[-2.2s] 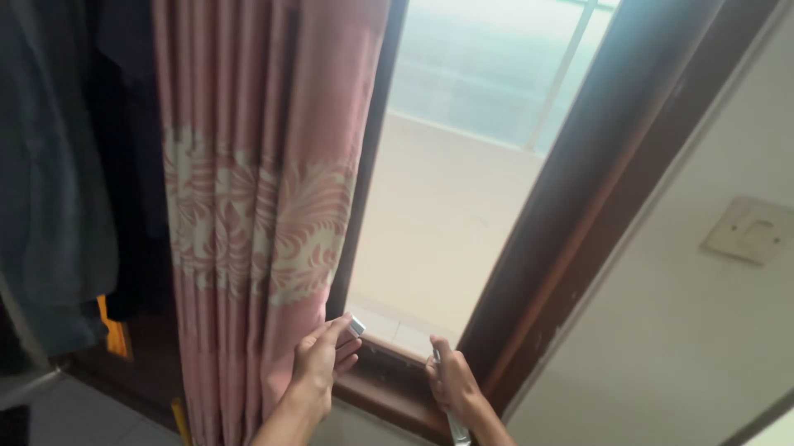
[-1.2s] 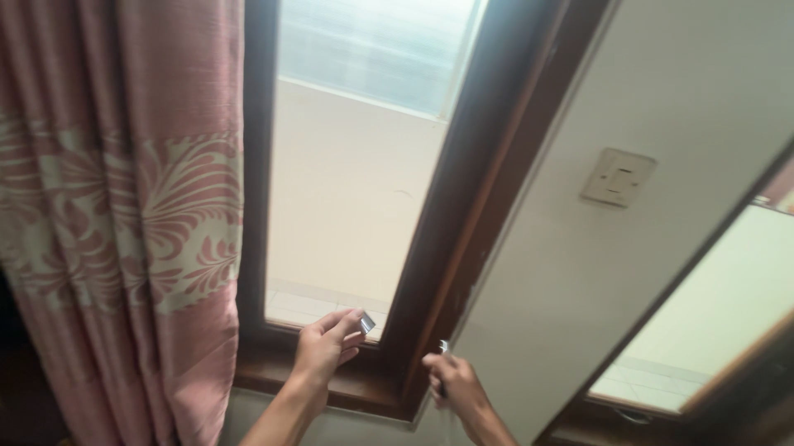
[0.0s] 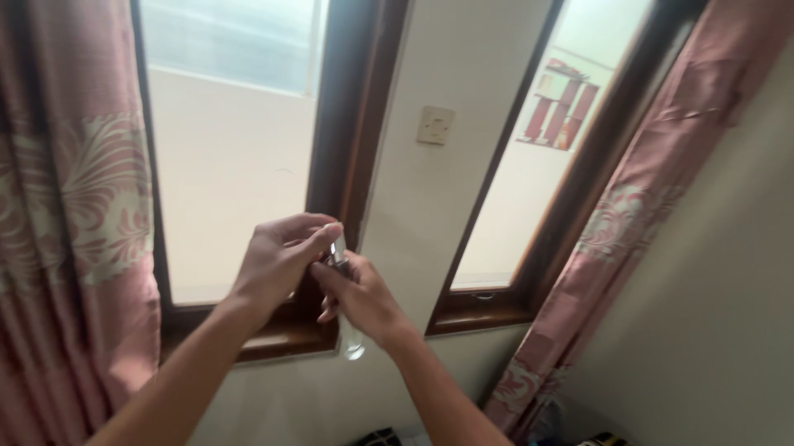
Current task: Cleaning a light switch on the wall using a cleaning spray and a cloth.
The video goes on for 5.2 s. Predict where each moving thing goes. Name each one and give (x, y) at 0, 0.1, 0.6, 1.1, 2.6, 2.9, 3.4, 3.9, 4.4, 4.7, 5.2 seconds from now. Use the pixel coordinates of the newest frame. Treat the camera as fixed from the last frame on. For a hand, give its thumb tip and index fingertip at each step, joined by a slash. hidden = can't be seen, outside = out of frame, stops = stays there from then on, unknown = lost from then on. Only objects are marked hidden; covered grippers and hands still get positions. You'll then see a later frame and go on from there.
slim clear spray bottle: (346, 307) (347, 314) (347, 324) (342, 349) (438, 371) (424, 363) (423, 305) (404, 280) (408, 296) (454, 331) (649, 424)
silver bottle cap: (336, 245) (337, 253) (338, 261) (345, 276) (444, 334) (435, 319) (423, 256) (404, 232) (412, 246) (456, 272) (653, 357)
left hand: (333, 229)/(334, 225) (334, 237)/(332, 231) (340, 236)/(343, 240) (359, 255)/(350, 261) (455, 321)/(448, 334) (445, 298)/(439, 309) (418, 237)/(435, 247) (396, 212)/(417, 230) (414, 223)/(418, 249) (446, 240)/(466, 286) (644, 318)/(676, 379)
right hand: (315, 263)/(321, 276) (315, 266)/(323, 282) (315, 273)/(326, 294) (317, 283)/(327, 317) (417, 335)/(417, 350) (409, 325)/(411, 349) (420, 298)/(405, 328) (416, 290)/(392, 311) (421, 311)/(399, 335) (473, 345)/(436, 362) outside

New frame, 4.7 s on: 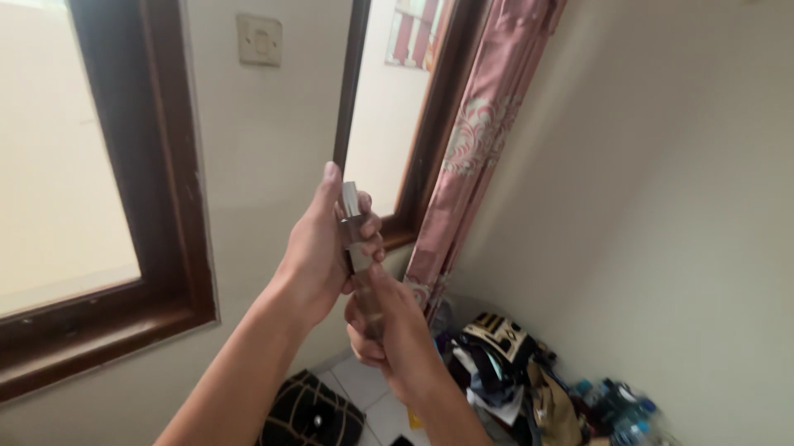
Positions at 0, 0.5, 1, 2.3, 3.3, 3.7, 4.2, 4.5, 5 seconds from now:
slim clear spray bottle: (360, 258) (510, 286) (661, 348) (598, 386) (587, 387) (608, 396) (596, 394) (595, 398) (596, 401)
silver bottle cap: (350, 199) (516, 234) (677, 304) (615, 381) (607, 383) (627, 392) (608, 391) (603, 393) (603, 394)
left hand: (332, 167)/(364, 211) (513, 204)/(538, 247) (699, 329)/(684, 326) (556, 390)/(554, 394) (565, 380)/(565, 385) (580, 374)/(587, 387) (580, 376)/(584, 390) (585, 376)/(590, 390) (577, 377)/(584, 392)
right hand: (381, 266)/(349, 293) (540, 301)/(507, 317) (688, 352)/(663, 343) (609, 380)/(613, 371) (601, 380)/(604, 372) (621, 390)/(626, 383) (604, 388)/(607, 383) (600, 391)/(603, 385) (598, 391)/(602, 386)

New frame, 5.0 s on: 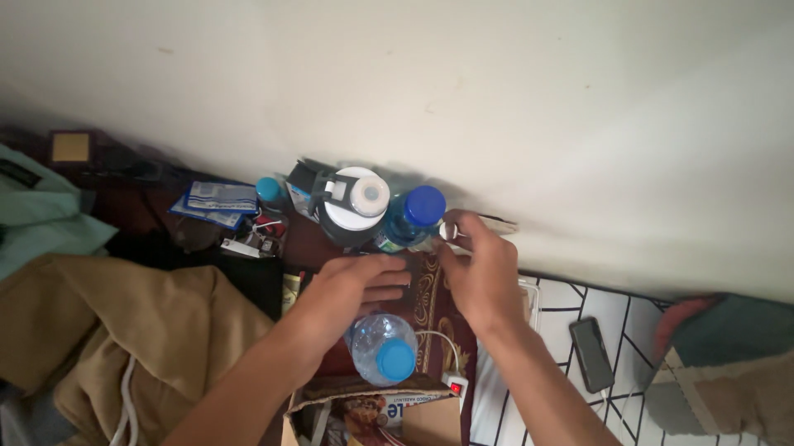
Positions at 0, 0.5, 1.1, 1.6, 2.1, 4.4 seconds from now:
slim clear spray bottle: (438, 235) (437, 250) (518, 262) hidden hidden hidden
silver bottle cap: (449, 230) (450, 243) (539, 253) hidden hidden hidden
left hand: (374, 258)/(404, 267) (324, 272)/(360, 277) outside unknown
right hand: (439, 243)/(446, 217) (436, 257)/(448, 209) (566, 262)/(575, 216) (351, 322)/(314, 252) unknown

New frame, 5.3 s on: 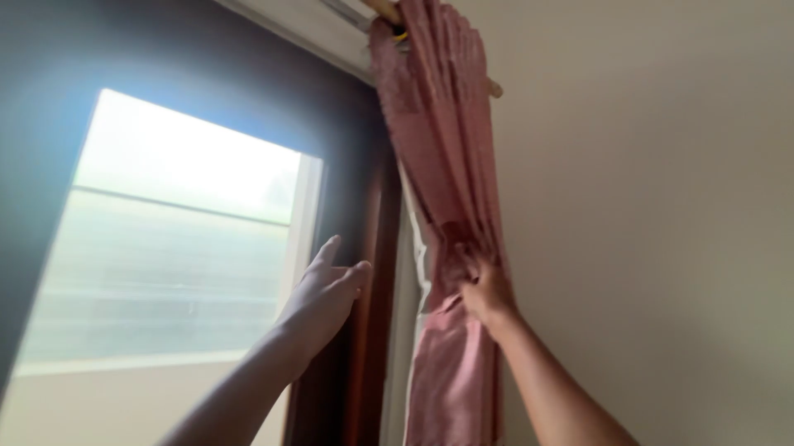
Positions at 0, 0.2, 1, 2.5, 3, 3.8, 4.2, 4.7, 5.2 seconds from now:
pink patterned curtain: (457, 285) (449, 286) (466, 180) (369, 287) (382, 397) outside (396, 403) (396, 403) hidden
left hand: (369, 256)/(334, 236) (387, 247)/(352, 228) (432, 198)/(434, 162) (291, 276)/(293, 283) (292, 424)/(306, 420) outside outside unknown
right hand: (466, 283)/(469, 245) (444, 294)/(446, 244) (478, 145)/(491, 134) (335, 258)/(343, 279) (345, 375)/(348, 362) outside outside outside unknown

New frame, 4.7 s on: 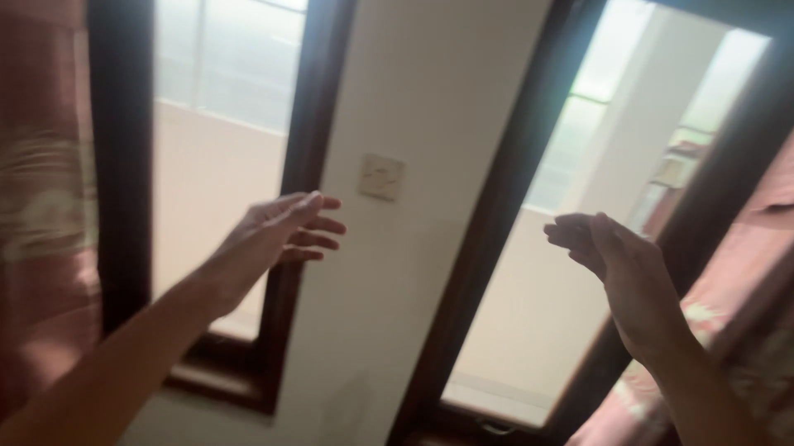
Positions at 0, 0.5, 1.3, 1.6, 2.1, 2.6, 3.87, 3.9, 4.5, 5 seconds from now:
pink patterned curtain: (45, 198) (45, 198) (45, 198) (45, 198) outside outside outside outside outside outside
metal window stay hook: hidden hidden hidden hidden (86, 306) (69, 338) (133, 300) (132, 299) (139, 298) (141, 295)
left hand: (313, 195)/(335, 209) outside (8, 191)/(41, 186) (109, 214)/(130, 212) (33, 265)/(56, 284) outside/(17, 294) (103, 262)/(123, 278) (105, 262)/(122, 278) (120, 261)/(114, 282) (102, 263)/(116, 279)
right hand: (600, 216)/(559, 222) (339, 190)/(319, 204) (195, 186)/(186, 198) (189, 223)/(178, 231) (155, 286)/(145, 294) (75, 335)/(60, 324) (143, 280)/(145, 275) (142, 282)/(143, 276) (153, 280)/(152, 279) (186, 272)/(171, 281)

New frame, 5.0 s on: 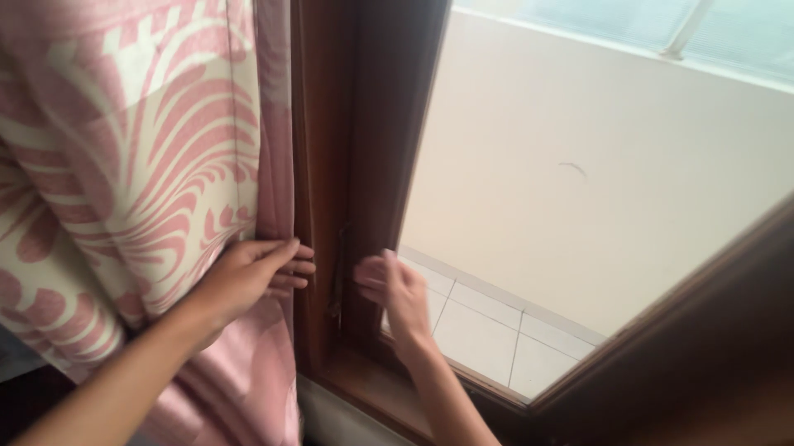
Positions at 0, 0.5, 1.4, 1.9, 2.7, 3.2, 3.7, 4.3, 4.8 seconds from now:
pink patterned curtain: (143, 186) (345, 412) stops
left hand: (292, 243)/(308, 256) (344, 232)/(369, 247) outside/(784, 368) outside outside outside outside outside outside
right hand: (388, 255)/(368, 262) (571, 308)/(509, 313) outside outside outside outside outside outside outside

